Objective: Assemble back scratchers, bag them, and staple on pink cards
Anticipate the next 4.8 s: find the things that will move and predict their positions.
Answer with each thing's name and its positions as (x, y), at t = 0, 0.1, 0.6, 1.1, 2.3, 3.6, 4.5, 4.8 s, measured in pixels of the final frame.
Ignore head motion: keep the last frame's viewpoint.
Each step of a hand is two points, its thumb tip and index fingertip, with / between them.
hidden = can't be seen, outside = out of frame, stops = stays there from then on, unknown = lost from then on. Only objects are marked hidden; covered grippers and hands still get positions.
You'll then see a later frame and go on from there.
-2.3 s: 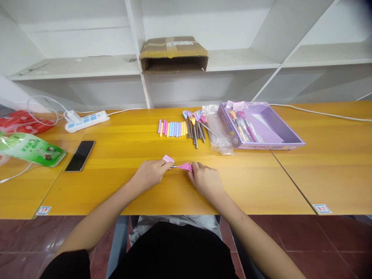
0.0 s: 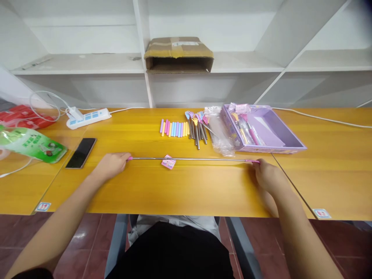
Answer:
pink telescopic back scratcher: (189, 160) (189, 158) (184, 153) (177, 164) (176, 158) (193, 161) (177, 163) (178, 152)
left hand: (127, 158)/(127, 161) (127, 158)/(127, 161) (142, 156)/(144, 158) (161, 164)/(166, 162) (125, 159)/(138, 156) (124, 162)/(130, 162) (160, 165)/(165, 165) (167, 160)/(170, 157)
right hand: (254, 162)/(254, 165) (255, 162)/(254, 163) (228, 153)/(230, 155) (189, 167)/(192, 170) (226, 164)/(226, 163) (257, 163)/(256, 165) (197, 164)/(198, 167) (192, 151)/(194, 152)

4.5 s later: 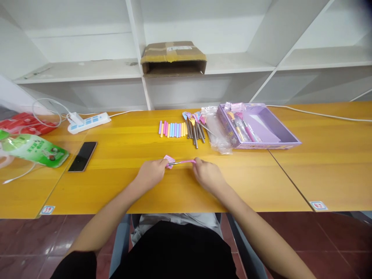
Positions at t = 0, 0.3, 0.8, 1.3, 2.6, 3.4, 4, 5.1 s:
pink telescopic back scratcher: (177, 163) (177, 152) (168, 144) (170, 145) (189, 147) (179, 161) stops
clear plastic bag: hidden hidden hidden (222, 137) (158, 163) (141, 152) (143, 153) (148, 153)
left hand: (160, 166)/(165, 165) (167, 160)/(169, 158) (163, 156)/(160, 155) (167, 159)/(166, 159) (176, 167)/(174, 169) (153, 143)/(149, 147) (157, 146)/(155, 149) (160, 149)/(160, 151)
right hand: (196, 163)/(197, 166) (191, 150)/(193, 151) (220, 137)/(223, 134) (226, 136)/(224, 133) (184, 150)/(181, 152) (179, 163)/(174, 167) (179, 162)/(180, 169) (181, 161)/(183, 168)

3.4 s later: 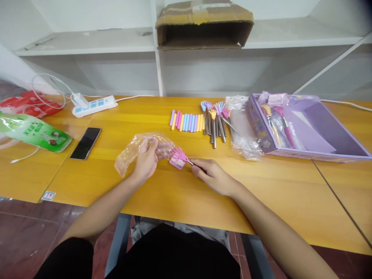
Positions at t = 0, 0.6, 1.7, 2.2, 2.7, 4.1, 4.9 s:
pink telescopic back scratcher: (191, 163) (192, 163) (193, 161) (191, 163) (194, 161) (186, 165) (169, 148)
clear plastic bag: (145, 147) (148, 148) (154, 148) (152, 147) (147, 144) (173, 150) (159, 136)
left hand: (161, 137)/(156, 142) (166, 142)/(163, 145) (169, 145)/(169, 147) (166, 142)/(165, 146) (163, 140)/(161, 144) (177, 153)/(177, 154) (176, 152)/(174, 153)
right hand: (192, 165)/(185, 168) (192, 165)/(192, 172) (194, 164)/(196, 172) (190, 166)/(187, 166) (195, 165)/(193, 164) (186, 171)/(193, 157) (187, 176)/(189, 171)

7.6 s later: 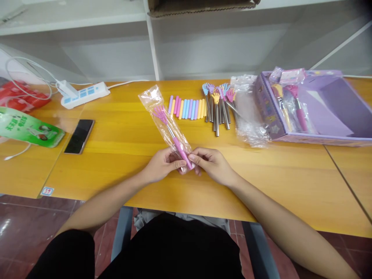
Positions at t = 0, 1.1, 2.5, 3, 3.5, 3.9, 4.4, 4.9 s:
pink telescopic back scratcher: (174, 138) (169, 168) (177, 209) stops
clear plastic bag: (167, 129) (167, 159) (178, 198) stops
pink header card: (178, 153) (178, 153) (186, 144) (185, 153) (185, 154) (184, 157) (182, 161) (180, 167)
left hand: (189, 162)/(189, 156) (155, 129)/(155, 132) (183, 155)/(177, 169) (181, 149)/(184, 158) (181, 148)/(184, 160) (181, 149)/(183, 160) (181, 153)/(185, 148) (179, 151)/(180, 150)
right hand: (188, 157)/(191, 165) (180, 191)/(184, 192) (190, 144)/(190, 146) (192, 158)/(185, 155) (191, 158)/(189, 156) (190, 159)/(185, 155) (189, 162)/(183, 156) (191, 168)/(180, 163)

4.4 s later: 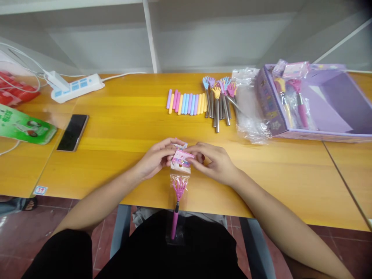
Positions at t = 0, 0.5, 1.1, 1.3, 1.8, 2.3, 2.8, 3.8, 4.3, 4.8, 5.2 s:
pink telescopic back scratcher: (177, 208) (177, 207) (177, 207) (177, 208) (181, 204) (182, 205) (182, 210) (212, 143) (283, 97) stops
clear plastic bag: (178, 198) (178, 197) (178, 197) (178, 197) (181, 201) (182, 203) (182, 207) (211, 139) (284, 93) stops
pink header card: (182, 160) (180, 165) (180, 168) (181, 168) (184, 160) (183, 157) (184, 164) (211, 93) (279, 68) (277, 71) (279, 68)
left hand: (180, 151)/(184, 145) (178, 148)/(179, 147) (179, 149)/(179, 149) (176, 144)/(180, 150) (189, 168)/(188, 160) (188, 165)/(186, 162) (189, 169)/(184, 174) (170, 138)/(171, 134) (175, 147)/(179, 147) (178, 148)/(180, 148) (180, 148)/(180, 149)
right hand: (189, 160)/(183, 154) (191, 165)/(180, 160) (187, 157)/(183, 150) (188, 156)/(189, 159) (192, 155)/(191, 156) (185, 159)/(190, 157) (184, 169)/(184, 165) (207, 154)/(204, 148) (290, 98)/(296, 104) (281, 107)/(285, 110) (289, 99)/(291, 98)

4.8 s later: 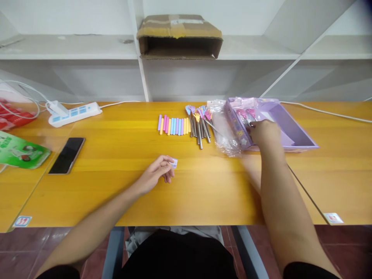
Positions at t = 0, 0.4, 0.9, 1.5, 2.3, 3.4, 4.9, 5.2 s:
purple handle sleeve: (160, 122) (160, 122) (160, 122) (160, 122) (157, 124) (169, 166) (169, 172) (163, 162)
purple-claw metal back scratcher: hidden hidden hidden hidden (205, 124) (216, 162) (212, 165) (195, 158)
left hand: (171, 164)/(172, 164) (173, 164)/(172, 166) (170, 165)/(169, 164) (153, 124)/(156, 123) (156, 129)/(154, 129) (164, 169)/(171, 165) (167, 176)/(172, 171) (160, 166)/(164, 162)
right hand: (247, 128)/(250, 131) (250, 123)/(252, 122) (231, 128)/(229, 131) (200, 134)/(199, 133) (207, 131)/(210, 132) (204, 154)/(200, 160) (199, 159)/(189, 163) (222, 144)/(207, 149)

